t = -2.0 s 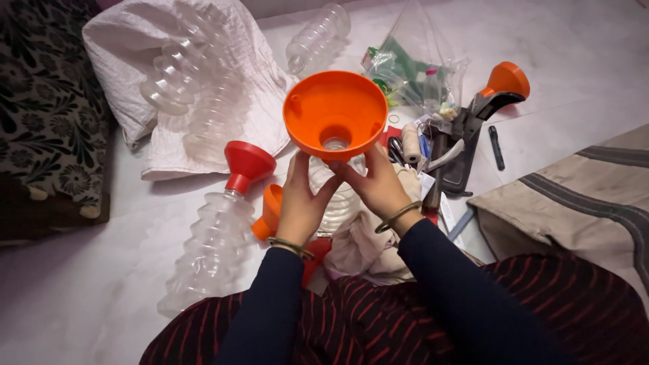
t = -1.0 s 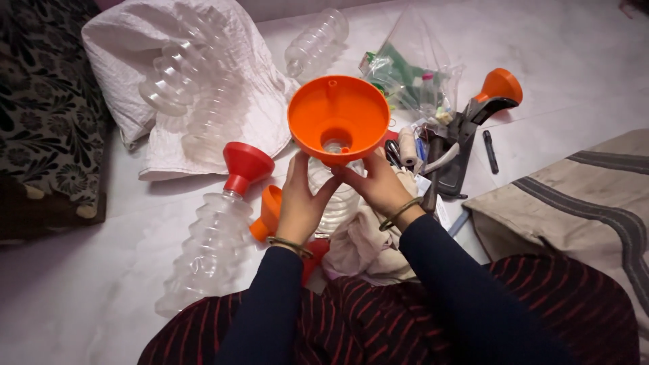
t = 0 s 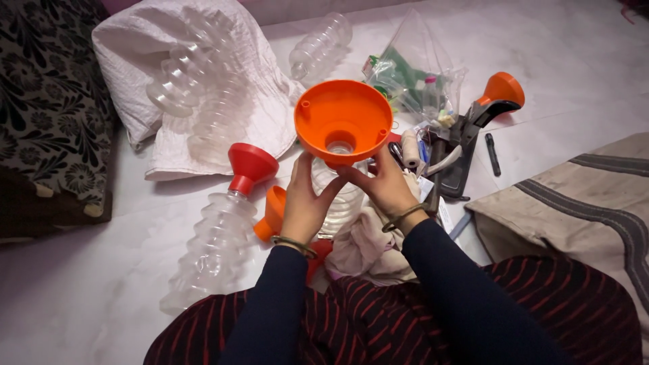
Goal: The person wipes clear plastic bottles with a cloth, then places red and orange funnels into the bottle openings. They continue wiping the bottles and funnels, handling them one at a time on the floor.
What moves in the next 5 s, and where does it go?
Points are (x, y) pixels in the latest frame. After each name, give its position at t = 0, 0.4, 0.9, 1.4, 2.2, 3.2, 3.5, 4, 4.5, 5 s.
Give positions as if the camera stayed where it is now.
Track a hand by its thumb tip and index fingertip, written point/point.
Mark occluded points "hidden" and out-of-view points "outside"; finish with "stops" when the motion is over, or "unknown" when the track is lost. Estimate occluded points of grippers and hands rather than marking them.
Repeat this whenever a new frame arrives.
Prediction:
orange funnel: (343, 122) (344, 121) (346, 120) (342, 119) (336, 114) (337, 111) (344, 104) (370, 100) (363, 102) (351, 106)
ribbed clear plastic bottle: (340, 203) (340, 204) (340, 204) (340, 198) (341, 198) (337, 208) (342, 197) (355, 182) (350, 184) (344, 188)
left hand: (342, 179)/(317, 147) (341, 181)/(317, 146) (338, 182)/(320, 147) (341, 177)/(320, 144) (335, 166)/(321, 144) (339, 178)/(322, 145) (356, 179)/(328, 139) (375, 170)/(342, 127) (366, 174)/(338, 127) (358, 179)/(332, 135)
right hand: (342, 171)/(355, 138) (331, 171)/(343, 147) (329, 170)/(341, 144) (370, 154)/(368, 128) (331, 157)/(347, 146) (309, 155)/(326, 153) (324, 153)/(332, 136) (374, 141)/(367, 123) (387, 144)/(376, 132) (395, 118)/(380, 123)

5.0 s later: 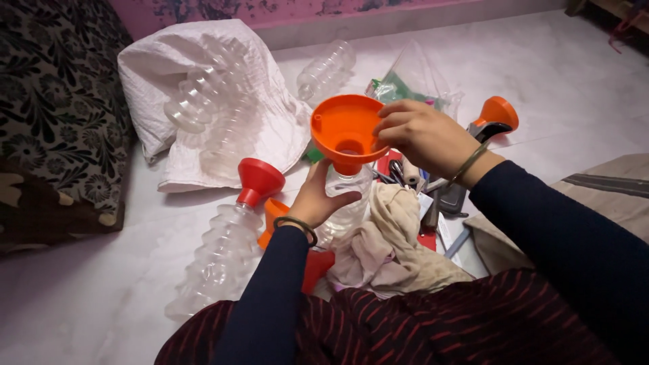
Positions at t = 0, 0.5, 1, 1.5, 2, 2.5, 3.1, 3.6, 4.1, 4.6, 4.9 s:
orange funnel: (351, 130) (356, 130) (352, 132) (355, 131) (353, 118) (354, 130) (351, 132) (351, 128) (351, 130) (301, 139) (260, 159)
ribbed clear plastic bottle: (345, 205) (346, 205) (345, 207) (347, 207) (346, 207) (348, 208) (347, 208) (351, 189) (347, 189) (346, 198) (337, 203)
cream wiping cloth: (385, 246) (385, 246) (385, 246) (385, 246) (385, 246) (385, 246) (385, 246) (385, 246) (385, 246) (398, 239) (380, 243)
left hand: (357, 197)/(334, 156) (360, 197)/(334, 156) (358, 197)/(335, 156) (361, 197)/(334, 158) (361, 195)/(337, 159) (365, 192)/(337, 155) (362, 197)/(335, 155) (370, 185)/(334, 156) (370, 186)/(333, 154) (353, 188)/(310, 164) (330, 196)/(291, 175)
right hand: (391, 141)/(377, 145) (395, 142)/(390, 142) (384, 159)/(378, 154) (402, 140)/(393, 135) (332, 165)/(338, 139) (375, 166)/(368, 154) (365, 176)/(360, 159) (355, 171)/(356, 148) (353, 166)/(353, 150) (398, 204)/(405, 190) (392, 234)/(394, 217)

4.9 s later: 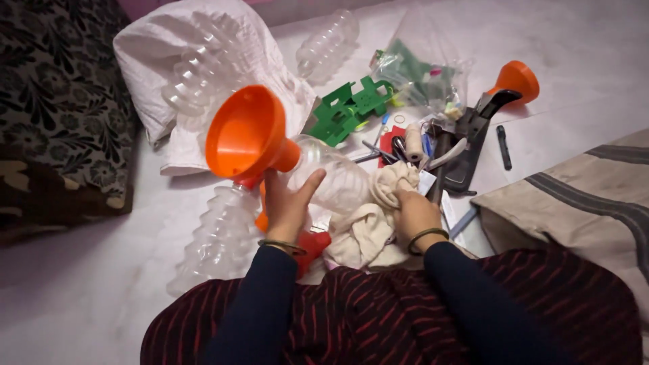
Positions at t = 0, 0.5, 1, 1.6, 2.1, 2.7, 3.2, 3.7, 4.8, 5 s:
orange funnel: (249, 135) (227, 146) (243, 138) (239, 125) (190, 148) (234, 126) (185, 61) (196, 112) (222, 173) (226, 181)
ribbed clear plastic bottle: (331, 179) (284, 171) (308, 179) (300, 186) (303, 179) (320, 188) (265, 172) (146, 247) (158, 277) (158, 277)
cream wiping cloth: (375, 221) (337, 168) (350, 193) (328, 186) (404, 186) (373, 209) (348, 194) (313, 203) (272, 145) (265, 128)
left hand: (323, 173)/(284, 151) (290, 179)/(281, 164) (303, 186)/(289, 148) (302, 179)/(280, 161) (277, 170)/(243, 164) (304, 178)/(277, 152) (267, 125)/(217, 111) (212, 179)/(163, 148) (235, 151)/(217, 133) (245, 147)/(225, 122)
right hand: (394, 210)/(397, 192) (326, 209)/(328, 183) (336, 138)/(338, 127) (342, 193)/(340, 151) (451, 157)/(453, 133) (388, 162)/(390, 153) (371, 149)/(364, 136) (226, 179)/(224, 152) (278, 138)/(276, 119) (272, 135)/(270, 115)

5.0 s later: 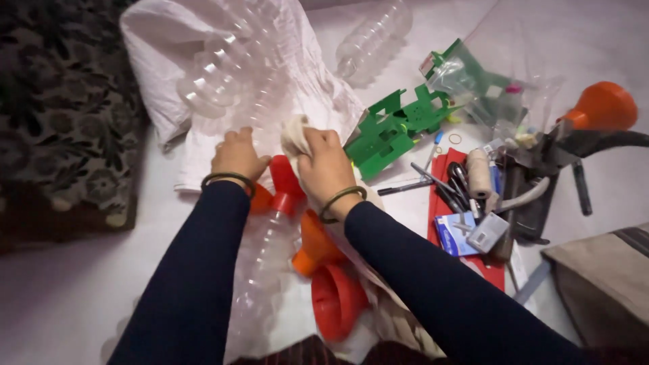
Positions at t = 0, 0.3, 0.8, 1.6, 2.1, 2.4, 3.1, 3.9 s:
cream wiping cloth: (301, 147) (301, 138) (303, 137) (392, 242) (423, 262) (409, 269) (438, 248) (403, 267)
ribbed clear plastic bottle: (223, 66) (223, 66) (228, 82) (319, 152) (334, 170) (327, 179) (348, 207) (318, 185)
left hand: (270, 159)/(248, 128) (288, 160)/(245, 110) (271, 152)/(231, 95) (338, 236)/(309, 195) (369, 254)/(347, 206) (366, 257)/(372, 210) (345, 275)/(368, 212) (368, 258)/(355, 207)
right hand: (308, 154)/(306, 128) (307, 151)/(301, 125) (307, 150)/(300, 126) (389, 291)/(381, 261) (420, 306)/(422, 279) (410, 322)/(412, 300) (447, 243)/(437, 228) (397, 316)/(399, 294)

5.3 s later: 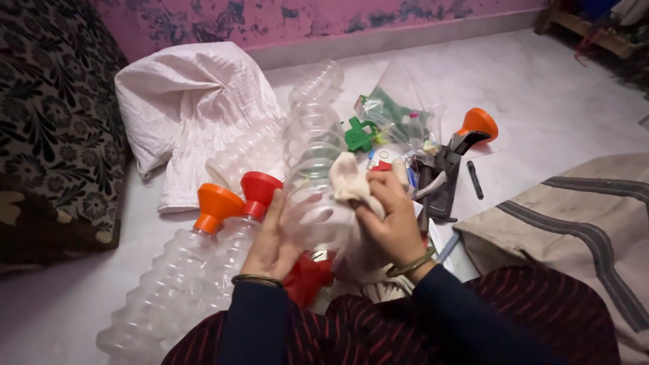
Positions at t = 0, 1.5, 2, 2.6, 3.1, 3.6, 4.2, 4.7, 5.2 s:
cream wiping cloth: (355, 193) (335, 173) (320, 154) (308, 156) (325, 163) (305, 178) (318, 167) (301, 160) (299, 158)
ribbed clear plastic bottle: (316, 172) (292, 181) (299, 179) (303, 191) (315, 191) (297, 204) (308, 202) (312, 216) (305, 218)
left hand: (280, 194)/(301, 185) (277, 207)/(288, 181) (296, 193)/(295, 170) (297, 202)/(302, 168) (294, 202)/(272, 177) (276, 195)/(294, 178) (277, 209)/(289, 181) (270, 208)/(293, 177) (275, 201)/(303, 185)
right hand: (360, 208)/(357, 191) (338, 180)/(335, 167) (351, 171)/(346, 143) (307, 181)/(312, 160) (334, 178)/(338, 162) (300, 211)/(301, 188) (323, 176)/(330, 160) (315, 177)/(313, 146) (300, 204)/(295, 176)

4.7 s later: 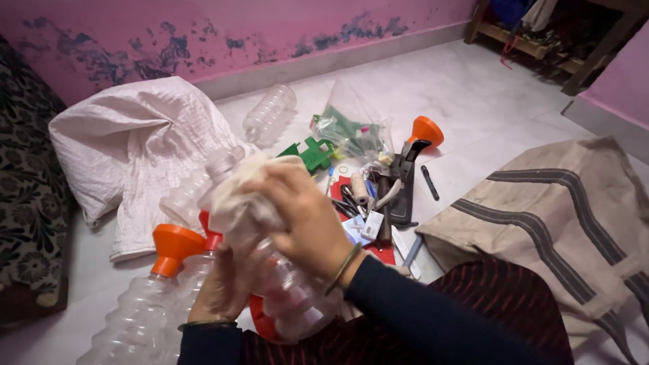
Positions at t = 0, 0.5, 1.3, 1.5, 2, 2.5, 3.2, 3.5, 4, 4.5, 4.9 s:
cream wiping cloth: (246, 196) (244, 194) (245, 204) (266, 188) (249, 208) (243, 202) (254, 207) (250, 210) (293, 193) (242, 219) (264, 205)
ribbed clear plastic bottle: (269, 248) (263, 251) (275, 259) (276, 264) (275, 266) (273, 262) (282, 261) (281, 271) (272, 264) (276, 284) (283, 277)
left hand: (221, 249)/(247, 210) (226, 240)/(259, 217) (206, 249)/(242, 209) (198, 249)/(243, 205) (221, 234)/(240, 214) (211, 243)/(243, 209) (230, 228)/(229, 208) (227, 233)/(233, 208) (193, 249)/(237, 204) (269, 245)/(238, 208) (263, 253)/(232, 205)
right hand: (264, 211)/(256, 181) (251, 240)/(241, 213) (254, 220)/(245, 196) (270, 197)/(263, 181) (261, 247)/(240, 209) (251, 214)/(248, 191) (270, 216)/(264, 188) (261, 224)/(255, 201) (293, 209)/(287, 201) (250, 249)/(231, 227) (280, 224)/(265, 202)

